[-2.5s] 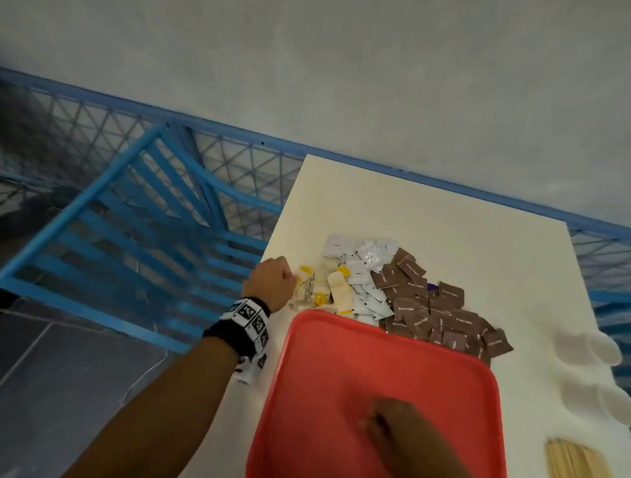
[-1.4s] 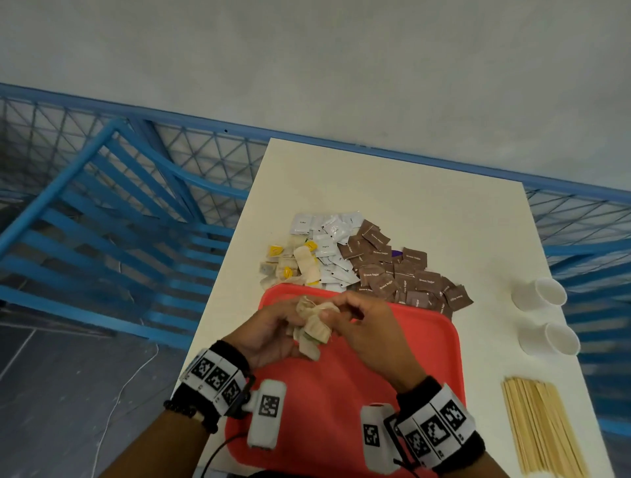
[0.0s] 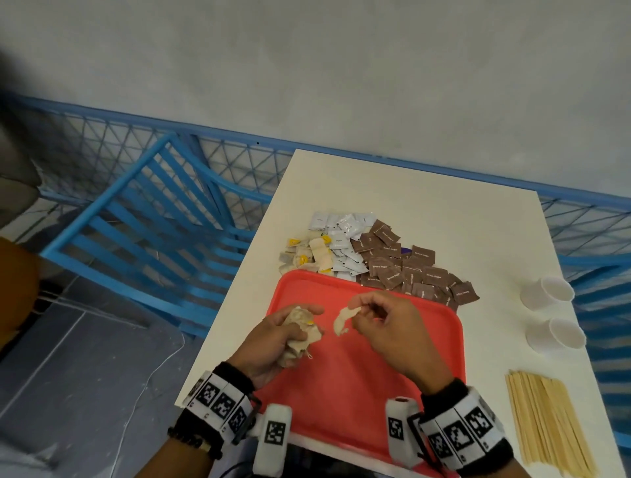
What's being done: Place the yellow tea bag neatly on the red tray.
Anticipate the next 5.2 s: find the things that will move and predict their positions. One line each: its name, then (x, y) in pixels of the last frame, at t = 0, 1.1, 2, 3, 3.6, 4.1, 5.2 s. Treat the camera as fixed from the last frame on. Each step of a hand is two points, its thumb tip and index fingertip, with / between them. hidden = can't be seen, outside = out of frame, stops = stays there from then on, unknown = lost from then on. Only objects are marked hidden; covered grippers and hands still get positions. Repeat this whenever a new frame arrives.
bunch of tea bags: (302, 331) (304, 330) (272, 335) (265, 327) (313, 322) (315, 302) (280, 316)
yellow-tagged tea bag: (344, 318) (347, 308) (317, 318) (297, 310) hidden hidden (300, 305)
yellow-tagged tea bag: hidden hidden hidden hidden hidden (363, 297) (324, 297)
left hand: (304, 338)/(324, 315) (336, 328)/(331, 325) (279, 339)/(274, 341) (281, 331)/(278, 332) (311, 290)/(330, 299) (340, 292)/(338, 305) (301, 321)/(300, 321)
right hand: (356, 319)/(348, 310) (356, 306)/(356, 310) (323, 321)/(324, 326) (314, 307)/(302, 304) (319, 326)/(326, 324) (365, 295)/(366, 300) (327, 302)/(326, 307)

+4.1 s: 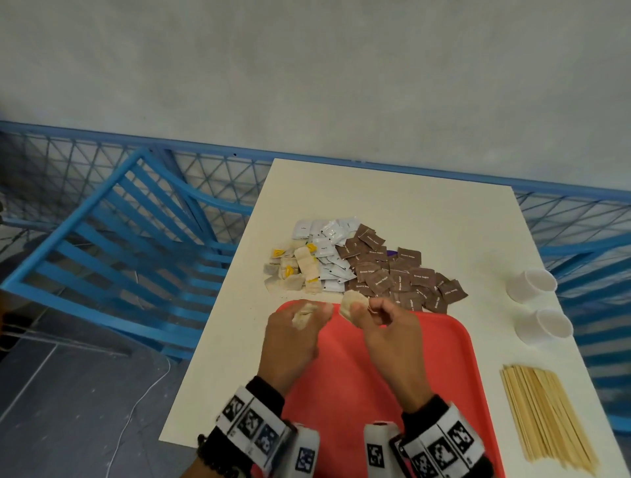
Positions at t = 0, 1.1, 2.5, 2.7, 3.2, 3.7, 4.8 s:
bunch of tea bags: (304, 315) (268, 332) hidden hidden hidden (271, 318) (322, 339)
yellow-tagged tea bag: (353, 306) (312, 309) (307, 318) stops
left hand: (329, 303)/(328, 317) (290, 336)/(289, 336) (289, 317)/(283, 313) (289, 311)/(284, 308) (289, 308)/(289, 304) (257, 273)/(301, 291) (323, 286)/(342, 299)
right hand: (355, 304)/(356, 309) (316, 313)/(316, 319) (310, 321)/(313, 327) (308, 318)/(319, 320) (306, 321)/(311, 314) (306, 295)/(303, 292) (328, 314)/(332, 319)

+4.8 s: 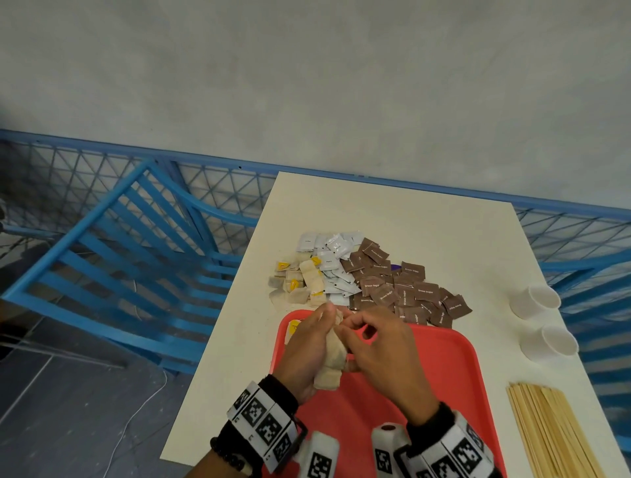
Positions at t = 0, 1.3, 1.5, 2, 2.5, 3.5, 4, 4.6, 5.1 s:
bunch of tea bags: (331, 355) (298, 300) (287, 303) (278, 324) hidden hidden (272, 354) (297, 380) (291, 358)
yellow-tagged tea bag: hidden (335, 297) (335, 293) (329, 323) (330, 332) stops
plain beige tea bag: hidden hidden hidden hidden hidden hidden hidden (335, 336) (357, 315)
left hand: (333, 301)/(351, 315) (324, 293)/(325, 303) (318, 293)/(320, 295) (293, 324)/(294, 324) (294, 333)/(299, 328) (288, 340)/(289, 332) (269, 302)/(304, 319) (324, 327)/(339, 340) (313, 325)/(324, 327)
right hand: (337, 329)/(341, 334) (340, 293)/(338, 291) (339, 292)/(336, 290) (333, 324)/(335, 331) (334, 332)/(340, 337) (333, 342)/(325, 341) (322, 328)/(315, 324) (341, 325)/(340, 336) (367, 305)/(364, 315)

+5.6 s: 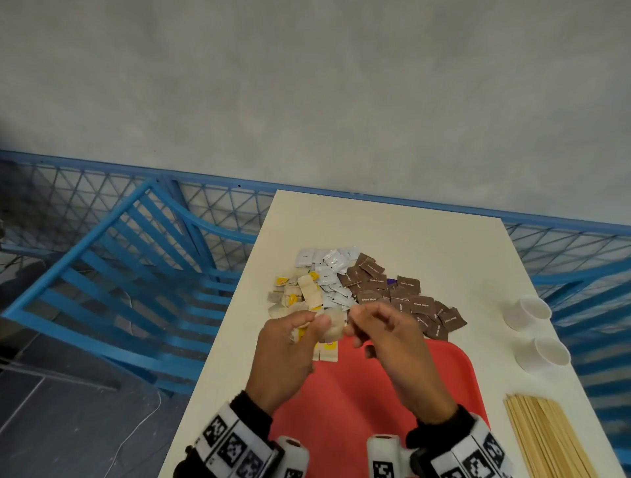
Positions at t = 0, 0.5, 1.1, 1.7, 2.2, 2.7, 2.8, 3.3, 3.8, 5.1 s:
bunch of tea bags: (299, 334) (274, 341) (242, 378) (264, 378) (312, 384) (328, 342) (317, 336) (292, 321) (286, 324) hidden
plain beige tea bag: (334, 323) (312, 321) (287, 363) hidden hidden hidden hidden hidden hidden (290, 362)
yellow-tagged tea bag: hidden hidden hidden hidden (343, 341) (347, 328) (345, 321) (345, 308) (326, 308) (306, 363)
left hand: (325, 313)/(330, 325) (304, 330)/(300, 335) (261, 370)/(263, 379) (262, 325)/(295, 340) (342, 361)/(348, 358) (362, 340)/(353, 318) (343, 323)/(345, 315) (319, 301)/(325, 311) (315, 312)/(316, 319) (285, 362)/(286, 360)
right hand: (352, 309)/(346, 317) (319, 322)/(320, 325) (293, 362)/(293, 369) (298, 339)/(301, 345) (356, 333)/(355, 341) (358, 310)/(346, 324) (356, 312)/(343, 323) (350, 309)/(344, 309) (326, 314)/(323, 311) (319, 355)/(324, 355)

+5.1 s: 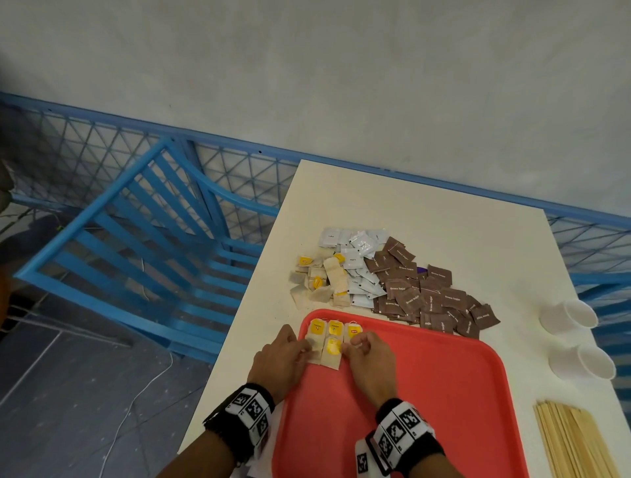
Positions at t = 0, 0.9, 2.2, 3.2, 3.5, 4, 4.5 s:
bunch of tea bags: hidden (336, 312) hidden (347, 354) (327, 343) hidden hidden
yellow-tagged tea bag: hidden (385, 332) (352, 353) stops
plain beige tea bag: hidden hidden hidden hidden (395, 347) (407, 331) (368, 351)
left hand: (309, 349)/(310, 346) (378, 314)/(374, 318) (333, 356)/(331, 352) (361, 323)/(366, 318) (331, 303)/(345, 309) (350, 312)/(359, 322) (353, 333)/(346, 355)
right hand: (346, 345)/(351, 346) (383, 339)/(381, 322) (348, 356)/(362, 359) (363, 386)/(357, 364) (392, 332)/(382, 342) (410, 323)/(390, 319) (363, 369)/(362, 340)

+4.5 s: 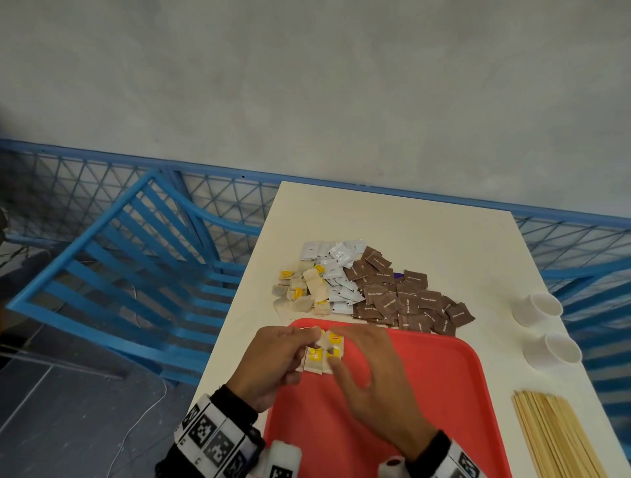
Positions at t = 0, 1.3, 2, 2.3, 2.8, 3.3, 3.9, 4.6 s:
bunch of tea bags: hidden hidden (269, 371) (298, 354) (284, 339) (267, 322) (270, 310) (261, 319)
plain beige tea bag: (323, 339) (289, 379) stops
yellow-tagged tea bag: hidden hidden hidden (315, 341) (342, 327) (307, 312) (312, 298) (309, 300)
left hand: (320, 331)/(312, 350) (266, 380)/(263, 386) (259, 322)/(294, 341) (290, 321)/(316, 333) (309, 317)/(312, 325) (301, 304)/(309, 305) (306, 297)/(306, 301) (298, 297)/(297, 302)
right hand: (329, 362)/(328, 337) (290, 379)/(296, 386) (278, 379)/(287, 367) (297, 366)/(297, 365) (350, 326)/(345, 329) (321, 312)/(318, 303) (316, 299)/(316, 304) (313, 307)/(311, 306)

